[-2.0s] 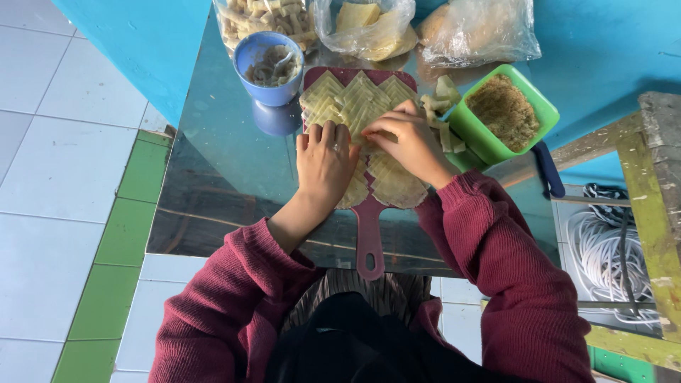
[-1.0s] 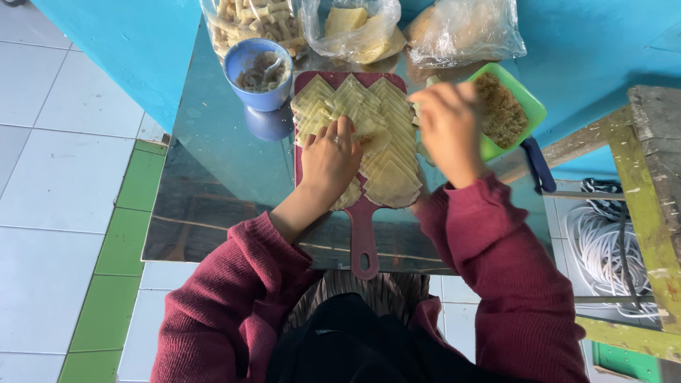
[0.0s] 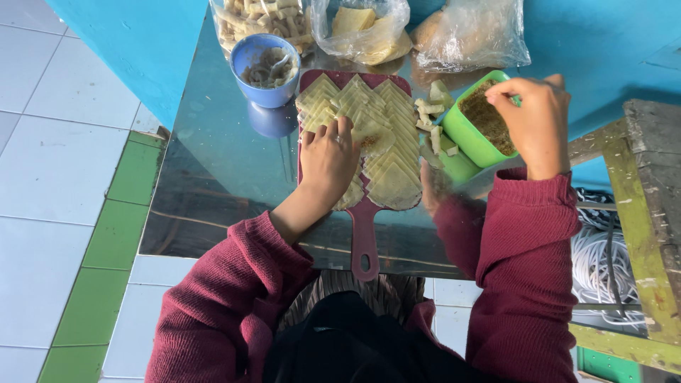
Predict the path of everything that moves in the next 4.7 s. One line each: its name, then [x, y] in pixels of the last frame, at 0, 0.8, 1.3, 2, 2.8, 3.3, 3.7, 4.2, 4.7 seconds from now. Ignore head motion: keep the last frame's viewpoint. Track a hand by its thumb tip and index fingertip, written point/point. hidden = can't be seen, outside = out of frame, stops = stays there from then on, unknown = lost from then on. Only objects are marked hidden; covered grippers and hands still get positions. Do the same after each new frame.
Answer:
left hand: [355, 143]/[348, 126] [356, 146]/[349, 126] [359, 135]/[354, 119] [372, 144]/[365, 129] [355, 160]/[363, 139] [360, 145]/[359, 140] [360, 136]/[357, 128] [362, 135]/[358, 127] [359, 146]/[357, 130]
right hand: [495, 96]/[492, 99] [373, 139]/[372, 133] [394, 122]/[399, 121] [381, 137]/[385, 131] [377, 147]/[377, 143] [380, 151]/[373, 143] [371, 139]/[375, 133] [373, 133]/[375, 127] [369, 144]/[373, 134]

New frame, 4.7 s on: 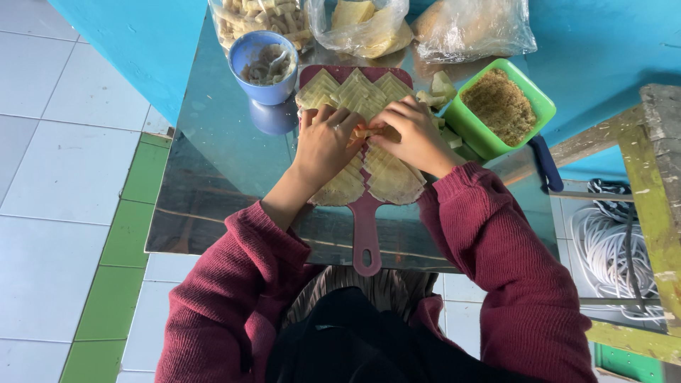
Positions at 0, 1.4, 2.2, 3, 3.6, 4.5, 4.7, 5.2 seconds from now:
thin pale yellow pastry wrapper: [366, 129] [367, 127] [368, 125] [365, 125] [363, 123] [365, 109] [385, 96] [434, 101]
left hand: [363, 141]/[360, 125] [367, 136]/[362, 124] [356, 124]/[357, 121] [355, 132]/[356, 122] [350, 132]/[355, 119] [351, 126]/[354, 106] [350, 133]/[355, 110] [357, 139]/[363, 122]
right hand: [373, 138]/[377, 128] [375, 134]/[377, 127] [374, 124]/[376, 119] [373, 133]/[375, 124] [372, 130]/[371, 123] [370, 115]/[371, 103] [390, 103]/[398, 99] [487, 101]/[491, 106]

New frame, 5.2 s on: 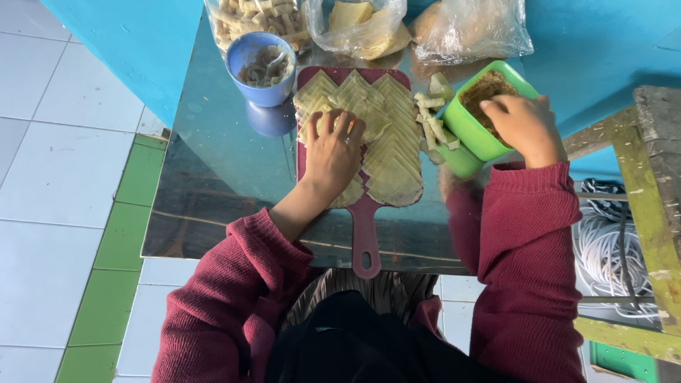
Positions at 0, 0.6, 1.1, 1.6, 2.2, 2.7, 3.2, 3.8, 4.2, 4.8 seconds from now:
left hand: [355, 141]/[360, 123] [325, 128]/[324, 113] [350, 134]/[337, 123] [348, 131]/[338, 124] [361, 119]/[352, 117] [367, 134]/[367, 128] [364, 148]/[362, 128] [371, 125]/[359, 118] [363, 121]/[361, 113] [361, 123]/[360, 118]
right hand: [483, 102]/[488, 107] [478, 106]/[478, 101] [435, 83]/[436, 85] [373, 124]/[367, 121] [395, 114]/[394, 112] [389, 117]/[395, 116] [388, 129]/[376, 127] [377, 119]/[377, 115] [376, 122]/[376, 115] [378, 124]/[380, 116]

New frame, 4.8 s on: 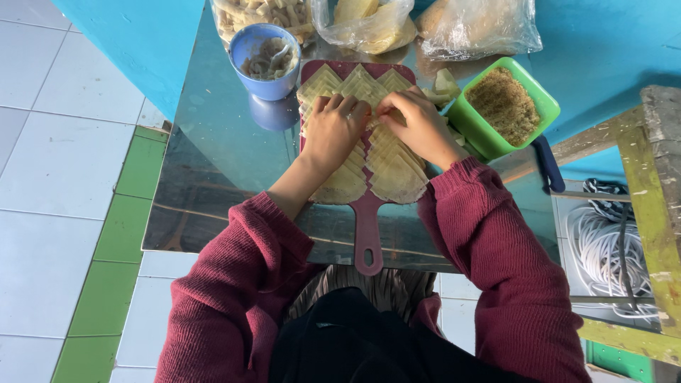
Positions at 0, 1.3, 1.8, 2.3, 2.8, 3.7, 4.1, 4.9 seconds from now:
thin pale yellow pastry wrapper: [373, 116] [379, 116] [382, 118] [374, 114] [374, 110] [368, 113] [366, 110] [414, 91]
left hand: [365, 119]/[363, 114] [370, 119]/[365, 111] [371, 118]/[366, 111] [372, 117]/[366, 103] [363, 111]/[365, 103] [362, 116]/[358, 110] [356, 117]/[359, 96] [342, 123]/[345, 95]
right hand: [382, 120]/[383, 112] [388, 119]/[391, 106] [396, 115]/[399, 112] [381, 116]/[382, 110] [382, 111]/[378, 108] [377, 118]/[376, 112] [381, 123]/[372, 113] [417, 95]/[421, 89]

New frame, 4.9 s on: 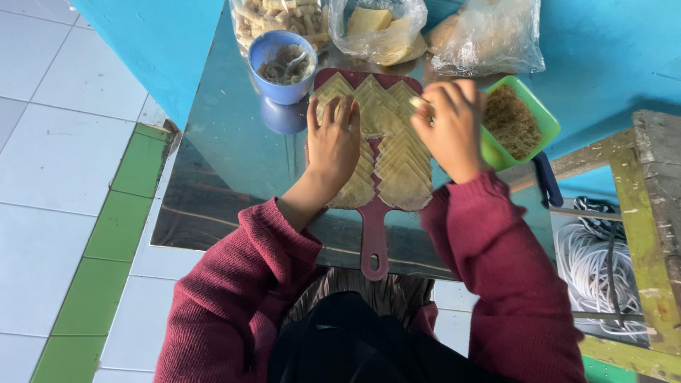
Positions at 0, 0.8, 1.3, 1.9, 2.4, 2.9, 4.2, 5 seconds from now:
thin pale yellow pastry wrapper: [419, 103] [446, 112] [446, 112] hidden hidden hidden hidden hidden
left hand: [347, 130]/[351, 104] [354, 124]/[346, 117] [355, 119]/[351, 114] [358, 126]/[349, 116] [374, 132]/[350, 111] [356, 124]/[353, 114] [372, 126]/[374, 107] [362, 122]/[361, 100]
right hand: [422, 107]/[426, 102] [490, 130]/[486, 124] [491, 122]/[491, 118] [388, 102]/[389, 102] [380, 122]/[375, 117] [381, 118]/[379, 114] [388, 119]/[393, 114] [395, 138]/[379, 130]

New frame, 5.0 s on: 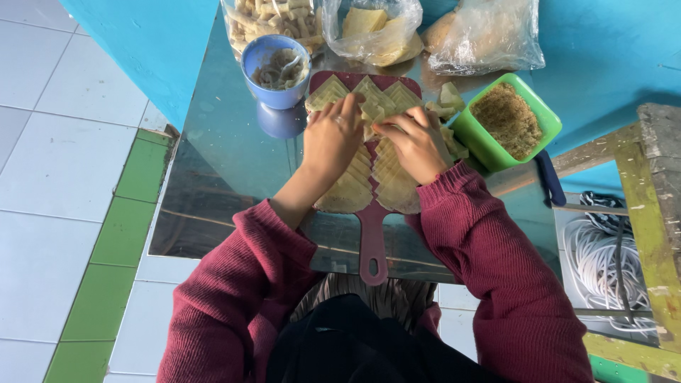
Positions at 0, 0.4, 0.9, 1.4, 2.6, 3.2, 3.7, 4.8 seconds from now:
thin pale yellow pastry wrapper: [371, 124] [370, 129] [371, 124] [372, 119] [372, 115] [370, 113] [370, 108] [366, 103]
left hand: [360, 123]/[359, 102] [360, 133]/[364, 127] [363, 118]/[358, 112] [371, 115]/[363, 109] [366, 122]/[364, 114] [361, 122]/[361, 105] [358, 115]/[357, 108] [350, 115]/[357, 85]
right hand: [394, 139]/[378, 131] [396, 134]/[378, 128] [373, 142]/[378, 124] [379, 119]/[380, 110] [379, 118]/[379, 114] [377, 116]/[375, 110] [377, 116]/[376, 110] [381, 114]/[373, 101]

